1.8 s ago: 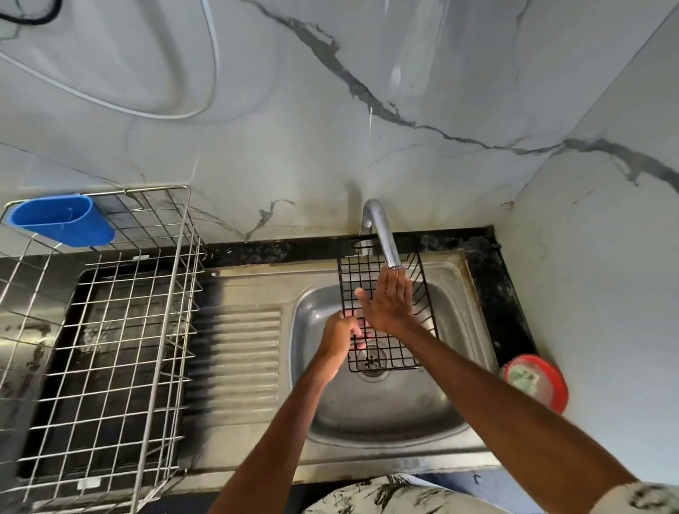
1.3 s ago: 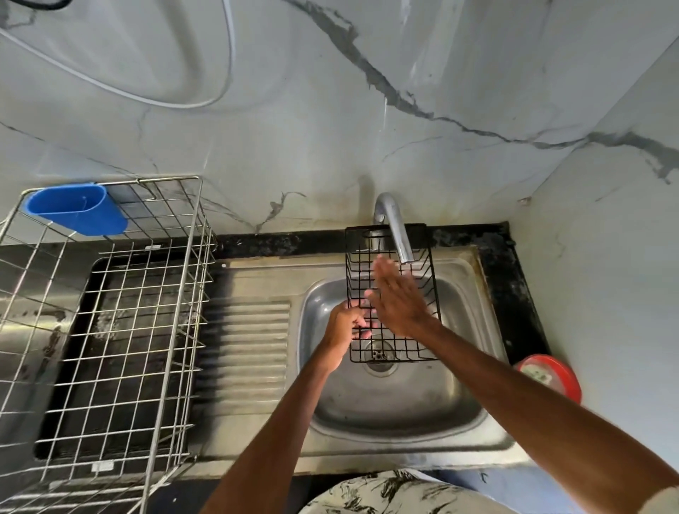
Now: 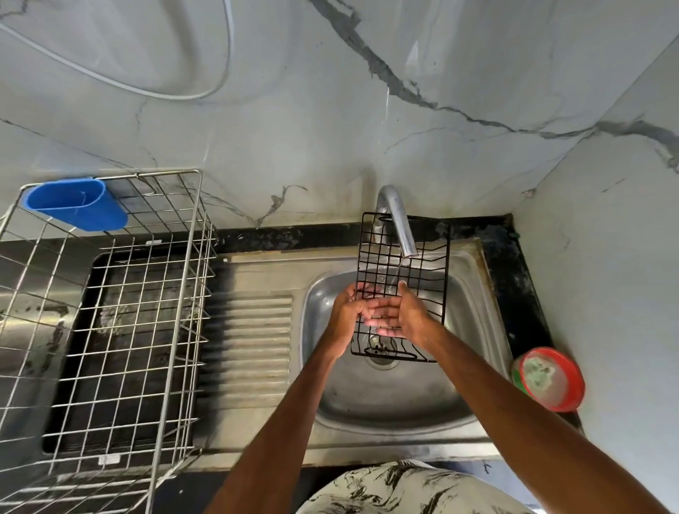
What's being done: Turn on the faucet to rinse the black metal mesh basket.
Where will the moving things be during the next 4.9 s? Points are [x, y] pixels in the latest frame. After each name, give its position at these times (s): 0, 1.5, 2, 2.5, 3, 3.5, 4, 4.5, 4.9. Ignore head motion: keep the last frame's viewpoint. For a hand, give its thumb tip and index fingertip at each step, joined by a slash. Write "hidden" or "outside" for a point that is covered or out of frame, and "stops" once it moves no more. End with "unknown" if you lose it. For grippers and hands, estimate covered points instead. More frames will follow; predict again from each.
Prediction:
black wire mesh basket: [401, 288] [395, 307] [379, 317] [345, 326] [337, 318] [338, 318] [346, 343] [362, 365] [399, 368]
chrome faucet handle: [380, 229] [380, 229] [380, 229] [380, 229] [373, 243] [382, 240] stops
left hand: [370, 315]/[377, 298] [361, 327]/[365, 302] [370, 332]/[350, 316] [377, 359]/[322, 316] [362, 340]/[310, 308] [364, 337]/[312, 306] [378, 364]/[316, 321] [400, 395]/[338, 345] [385, 369]/[334, 342]
right hand: [401, 280]/[367, 309] [392, 280]/[391, 294] [377, 331]/[376, 336] [409, 250]/[403, 262] [400, 223]/[370, 242] [412, 234]/[387, 245] [410, 313]/[408, 305] [384, 327]/[372, 336] [428, 296]/[403, 318]

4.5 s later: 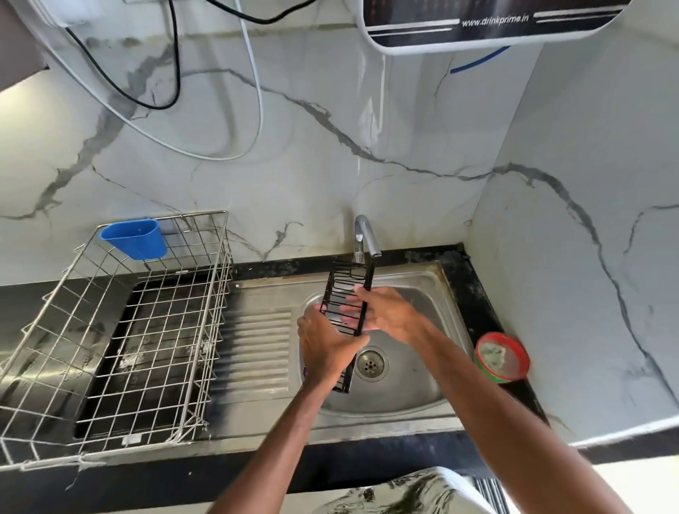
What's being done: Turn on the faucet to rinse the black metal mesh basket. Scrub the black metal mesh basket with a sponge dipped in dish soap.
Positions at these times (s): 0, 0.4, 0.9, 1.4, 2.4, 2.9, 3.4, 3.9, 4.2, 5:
black wire mesh basket: [342, 321] [368, 320] [363, 296] [343, 303] [364, 310] [388, 310] [385, 312] [399, 316] [415, 316] [414, 316]
left hand: [369, 338]/[325, 310] [355, 309]/[322, 309] [353, 288]/[340, 293] [326, 301]/[319, 297] [344, 316]/[333, 292] [354, 299]/[358, 300] [369, 305]/[363, 310] [389, 309]/[373, 312] [408, 305]/[386, 311] [406, 312]/[392, 312]
right hand: [355, 289]/[349, 302] [383, 266]/[368, 284] [400, 244]/[396, 266] [385, 257]/[377, 274] [378, 322]/[396, 277] [406, 324]/[415, 275] [406, 326]/[414, 273] [496, 354]/[505, 351] [479, 352]/[501, 342] [497, 354]/[498, 344]

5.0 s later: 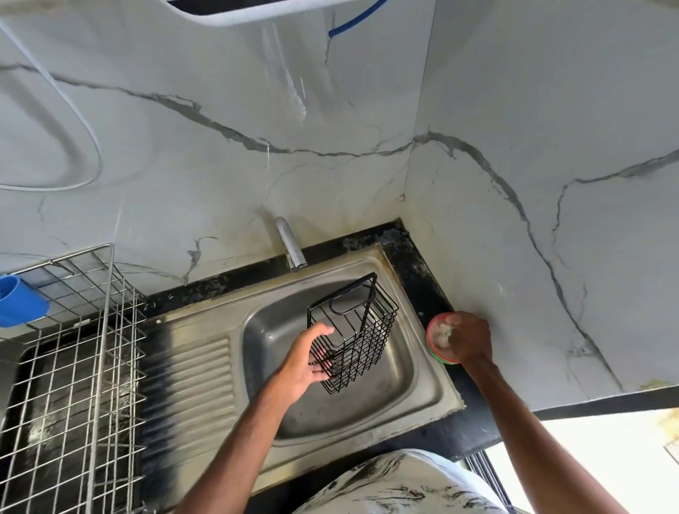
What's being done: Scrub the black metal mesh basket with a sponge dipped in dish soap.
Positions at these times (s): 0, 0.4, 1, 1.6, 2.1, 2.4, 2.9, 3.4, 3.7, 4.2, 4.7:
black wire mesh basket: [351, 332] [355, 333] [356, 334] [355, 337] [354, 338] [354, 338] [350, 336] [352, 331] [355, 333] [337, 323] [337, 324]
small pale green sponge: [442, 335] [438, 333] [451, 328] [450, 327] [450, 322] [436, 310] [342, 314] [323, 312] [388, 281] [336, 326] [323, 318]
left hand: [340, 333]/[328, 329] [345, 333]/[332, 331] [348, 334]/[333, 329] [346, 332]/[335, 331] [344, 333]/[332, 331] [344, 329]/[333, 331] [347, 327]/[331, 322] [342, 316]/[326, 315] [344, 328]/[329, 320] [320, 305]/[300, 311] [314, 307]/[299, 315]
right hand: [447, 338]/[447, 326] [438, 338]/[442, 325] [445, 338]/[447, 332] [447, 332]/[443, 322] [447, 324]/[442, 319] [439, 313]/[433, 302] [374, 314]/[339, 296] [352, 316]/[326, 306] [411, 290]/[381, 277] [359, 335]/[330, 326] [347, 322]/[320, 312]

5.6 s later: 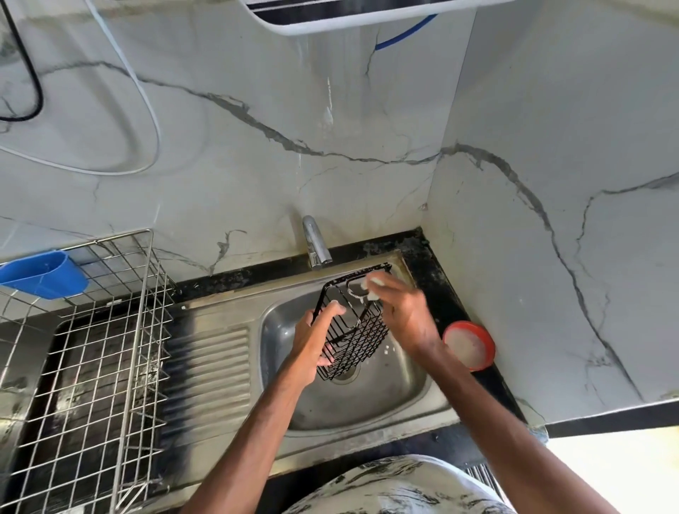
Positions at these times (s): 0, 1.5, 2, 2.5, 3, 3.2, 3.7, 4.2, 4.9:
black wire mesh basket: [353, 322] [347, 318] [339, 320] [335, 318] [328, 326] [323, 328] [324, 329] [325, 307] [330, 327]
small pale green sponge: [371, 286] [378, 260] [381, 286] [324, 305] [375, 282] [367, 283] [364, 275] [357, 256] [336, 252]
left hand: [346, 306]/[327, 311] [326, 307]/[329, 314] [323, 306]/[317, 312] [311, 301]/[308, 307] [314, 315]/[298, 318] [302, 320]/[300, 323] [292, 309]/[291, 315] [313, 323]/[285, 299] [296, 301]/[292, 328]
right hand: [389, 290]/[367, 285] [392, 274]/[376, 253] [393, 295]/[377, 277] [358, 315]/[325, 305] [389, 288]/[372, 273] [377, 286]/[363, 272] [361, 282]/[357, 267] [357, 263]/[352, 249] [348, 260]/[335, 238]

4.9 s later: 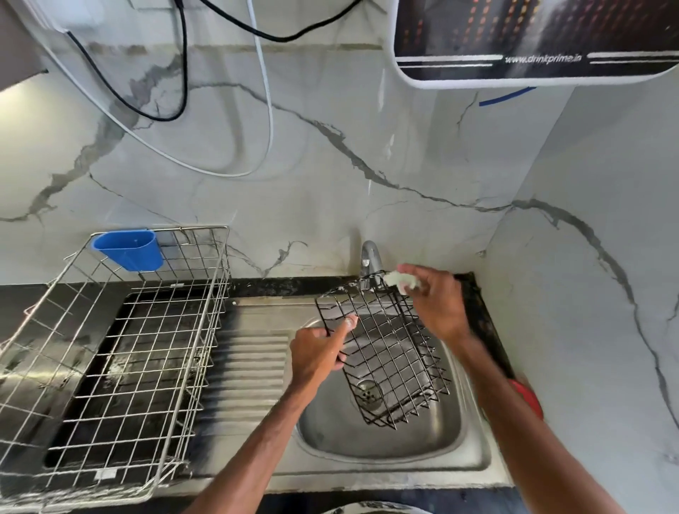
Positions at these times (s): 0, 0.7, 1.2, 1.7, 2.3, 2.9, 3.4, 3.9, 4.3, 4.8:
black wire mesh basket: [384, 352] [390, 356] [386, 358] [387, 347] [387, 344] [376, 347] [397, 370] [379, 350] stops
small pale green sponge: [401, 281] [393, 280] [343, 295] [363, 316] [352, 330] [386, 311] [400, 278] [412, 337] [406, 336] [407, 340]
left hand: [357, 320]/[346, 344] [358, 319]/[348, 342] [357, 311]/[345, 340] [351, 299]/[346, 335] [347, 306]/[343, 337] [349, 307]/[340, 329] [367, 321]/[351, 350] [351, 311]/[341, 337] [355, 308]/[346, 331] [358, 312]/[347, 335]
right hand: [412, 290]/[403, 267] [421, 300]/[391, 275] [382, 321]/[339, 298] [379, 352]/[345, 328] [371, 358]/[338, 338] [414, 358]/[383, 321] [430, 306]/[402, 271] [442, 372]/[419, 333] [424, 348]/[413, 328] [413, 351]/[405, 327]

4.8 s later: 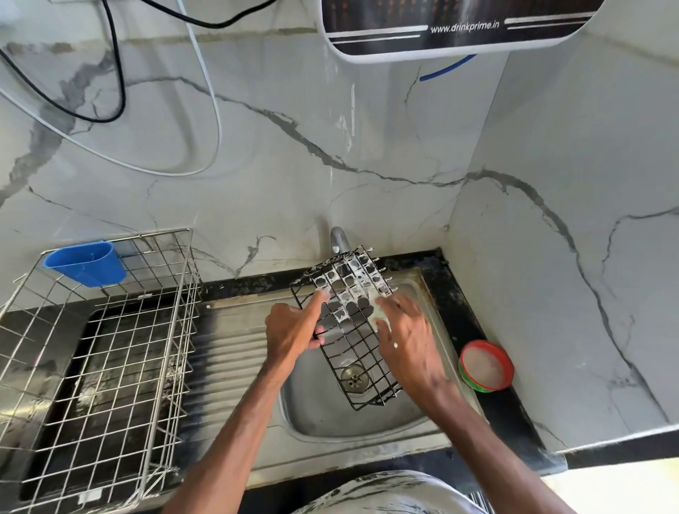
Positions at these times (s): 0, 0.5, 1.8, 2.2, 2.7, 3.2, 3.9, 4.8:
black wire mesh basket: [355, 326] [359, 329] [362, 304] [351, 300] [363, 303] [355, 296] [353, 303] [345, 301]
small pale green sponge: [379, 314] [376, 307] [351, 322] [352, 327] [343, 313] [351, 333] [362, 311] [371, 298]
left hand: [329, 293]/[321, 317] [340, 287]/[329, 316] [323, 271]/[315, 304] [313, 264]/[302, 296] [324, 264]/[313, 299] [314, 257]/[307, 285] [320, 264]/[313, 296] [311, 262]/[303, 295]
right hand: [386, 323]/[375, 302] [401, 313]/[374, 297] [378, 325]/[351, 315] [386, 346]/[352, 332] [362, 313]/[337, 305] [372, 335]/[343, 326] [387, 316]/[359, 305] [396, 305]/[363, 294]

